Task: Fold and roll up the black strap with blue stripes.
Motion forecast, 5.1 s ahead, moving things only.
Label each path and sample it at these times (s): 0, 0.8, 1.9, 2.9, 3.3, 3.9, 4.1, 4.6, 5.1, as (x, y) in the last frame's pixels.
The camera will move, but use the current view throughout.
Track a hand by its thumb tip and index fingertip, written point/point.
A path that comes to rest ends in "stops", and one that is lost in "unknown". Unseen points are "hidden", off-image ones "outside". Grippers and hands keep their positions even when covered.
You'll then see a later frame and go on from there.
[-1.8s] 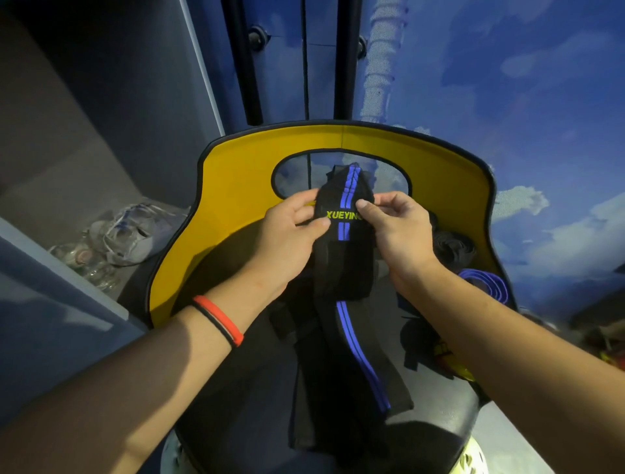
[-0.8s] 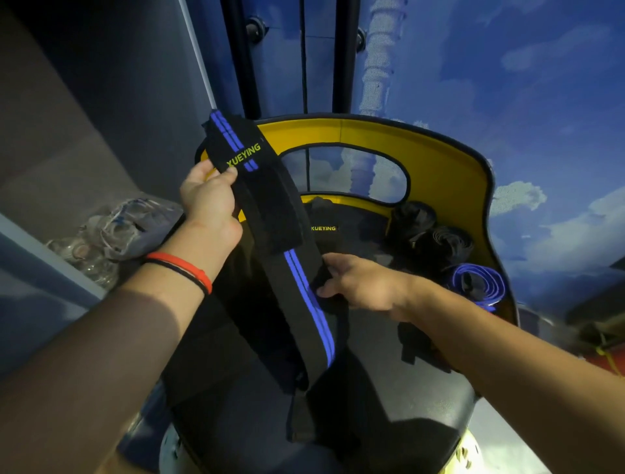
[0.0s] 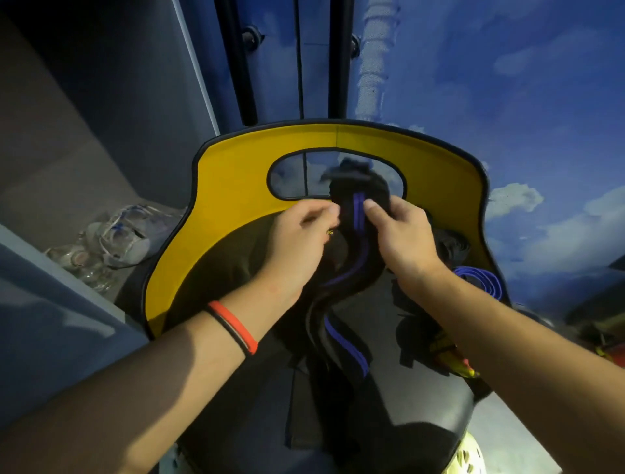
black strap with blue stripes: (340, 279) (372, 264) (333, 259) (343, 263) (345, 270) (339, 298) (337, 308) (336, 310) (340, 316)
left hand: (329, 204)/(334, 202) (334, 246)/(335, 246) (256, 297)/(269, 264) (344, 246)/(328, 238) (345, 260)/(327, 226) (320, 265)/(311, 235) (311, 296)/(323, 270) (308, 291)/(316, 258) (326, 308)/(334, 284)
right hand: (368, 201)/(356, 206) (391, 220)/(391, 212) (386, 233)/(396, 231) (375, 228)/(378, 219) (379, 218)/(374, 220) (358, 282)/(354, 283) (355, 301)/(355, 303) (349, 319)/(354, 300) (368, 344)/(348, 292)

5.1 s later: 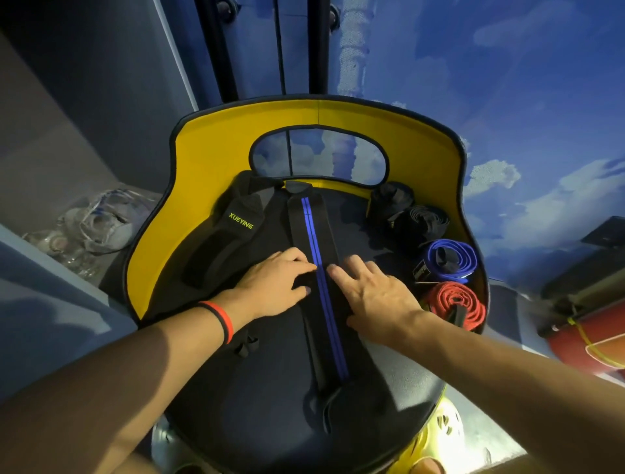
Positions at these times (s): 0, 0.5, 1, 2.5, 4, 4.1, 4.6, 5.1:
left hand: (310, 284)/(318, 260) (316, 289)/(320, 261) (315, 289)/(319, 260) (326, 316)/(327, 270) (329, 369)/(321, 372) (332, 370)/(325, 371) (330, 382)/(325, 370) (329, 368)/(321, 365)
right hand: (350, 316)/(330, 267) (354, 419)/(317, 366) (347, 376)/(325, 361) (359, 384)/(363, 380) (364, 379)/(358, 379) (367, 375)/(352, 376) (356, 363)/(346, 363) (358, 365)/(345, 350)

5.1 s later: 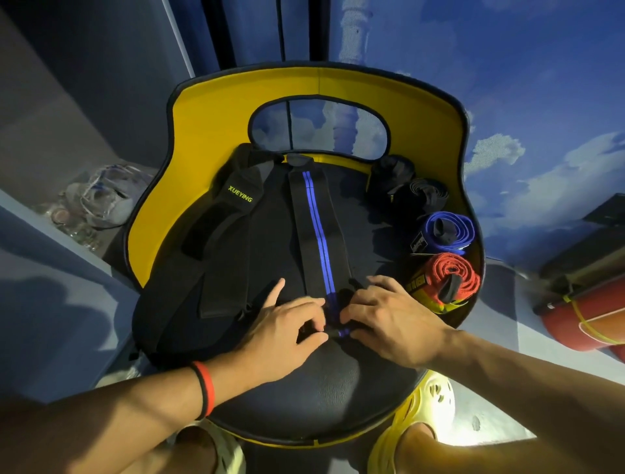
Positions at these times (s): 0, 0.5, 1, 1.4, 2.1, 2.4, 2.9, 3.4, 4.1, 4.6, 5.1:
black strap with blue stripes: (323, 254) (325, 251) (325, 248) (324, 245) (328, 240) (328, 242) (328, 251) (328, 251) (331, 252) (331, 253) (328, 258)
left hand: (326, 334)/(317, 331) (321, 315)/(318, 316) (324, 309)/(322, 308) (323, 301)/(319, 296) (320, 297)/(320, 284) (323, 295)/(322, 287) (318, 291)/(330, 290) (324, 317)/(313, 299) (322, 303)/(321, 283) (322, 297)/(314, 279) (319, 291)/(317, 292)
right hand: (354, 331)/(341, 317) (349, 310)/(340, 309) (344, 309)/(336, 298) (354, 313)/(343, 287) (341, 313)/(341, 272) (336, 303)/(334, 280) (334, 315)/(336, 302) (334, 303)/(341, 289) (346, 307)/(342, 273) (372, 302)/(360, 289) (352, 301)/(347, 267)

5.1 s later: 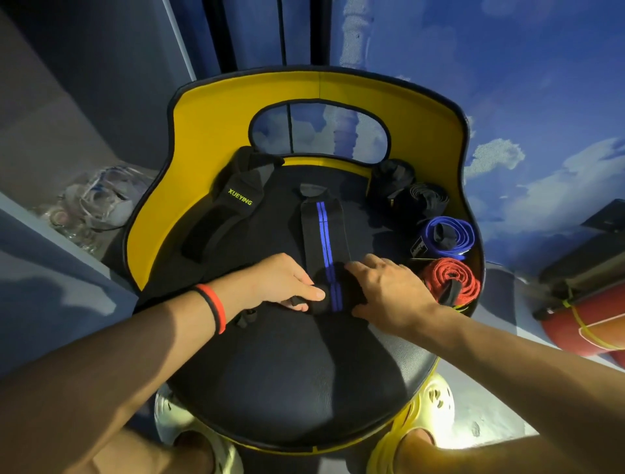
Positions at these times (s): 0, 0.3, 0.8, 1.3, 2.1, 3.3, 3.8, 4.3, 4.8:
black strap with blue stripes: (328, 262) (323, 267) (322, 265) (325, 265) (324, 248) (326, 271) (325, 277) stops
left hand: (319, 295)/(317, 297) (316, 296)/(307, 288) (320, 300)/(314, 278) (316, 289)/(312, 275) (316, 262)/(307, 258) (321, 277)/(309, 277) (321, 264)/(309, 262) (323, 282)/(311, 257) (318, 257)/(306, 251)
right hand: (352, 305)/(347, 271) (346, 305)/(333, 277) (342, 290)/(335, 272) (343, 296)/(340, 274) (336, 277)/(329, 250) (336, 296)/(328, 268) (328, 300)/(325, 262) (331, 300)/(326, 253) (322, 290)/(327, 269)

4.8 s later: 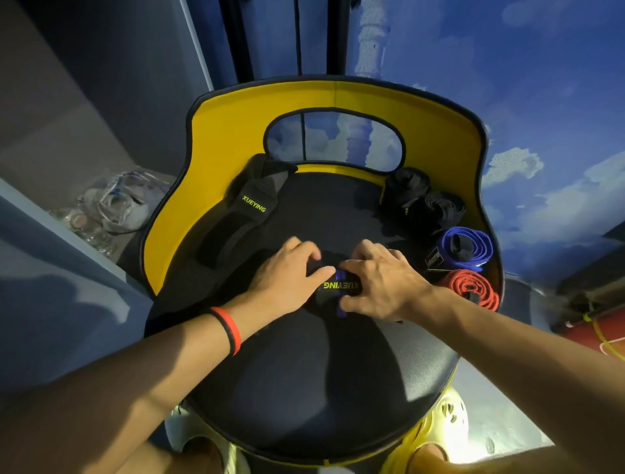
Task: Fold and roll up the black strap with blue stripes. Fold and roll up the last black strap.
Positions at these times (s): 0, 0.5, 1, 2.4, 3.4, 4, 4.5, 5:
black strap with blue stripes: (338, 288) (341, 292) (320, 263) (366, 239) (405, 241) (400, 240) (405, 230) (405, 230)
black strap with yellow logo: (220, 239) (220, 239) (220, 239) (220, 239) (220, 239) (220, 239) (220, 239) (229, 263)
left hand: (331, 266)/(320, 260) (336, 305)/(342, 264) (333, 286)/(311, 252) (366, 261)/(356, 223) (357, 283)/(354, 277) (353, 281)/(354, 273) (276, 236)/(273, 220) (251, 245)/(244, 229)
right hand: (336, 300)/(341, 278) (346, 308)/(340, 267) (349, 289)/(344, 259) (367, 244)/(383, 209) (400, 248)/(404, 203) (395, 250)/(396, 193) (319, 259)/(307, 213) (293, 266)/(299, 226)

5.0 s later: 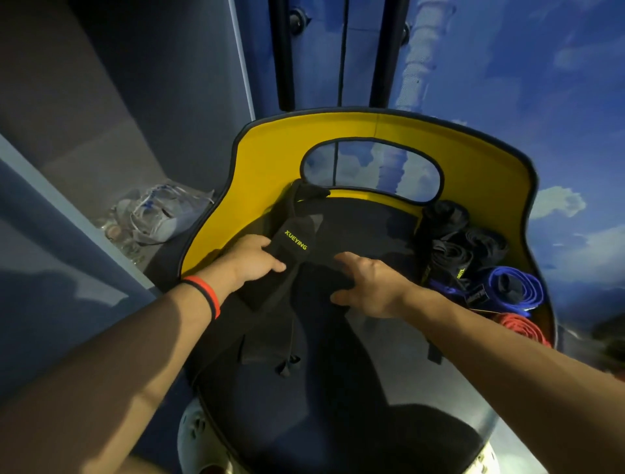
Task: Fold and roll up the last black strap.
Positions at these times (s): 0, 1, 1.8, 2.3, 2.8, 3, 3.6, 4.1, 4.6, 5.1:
black strap with yellow logo: (262, 285) (369, 316) (367, 324) (367, 324) (367, 324) (356, 334) (355, 332) (360, 329) (360, 322) (357, 307)
black strap with yellow logo: (273, 313) (273, 313) (300, 293) (310, 358) (313, 361) (312, 355) (321, 334) (340, 332) (351, 325) (352, 317)
left hand: (284, 269)/(276, 252) (361, 268)/(340, 227) (314, 293)/(308, 249) (310, 301)/(310, 299) (325, 309)/(326, 281) (315, 294)/(323, 277) (334, 257)/(328, 225) (327, 229)/(327, 211) (337, 213)/(338, 206) (344, 206)/(342, 194)
right hand: (329, 296)/(335, 254) (386, 336)/(384, 344) (376, 375)/(360, 296) (342, 331)/(337, 278) (351, 293)/(356, 265) (353, 288)/(358, 274) (331, 278)/(343, 262) (370, 238)/(372, 234) (375, 220)/(375, 229) (371, 222)/(360, 219)

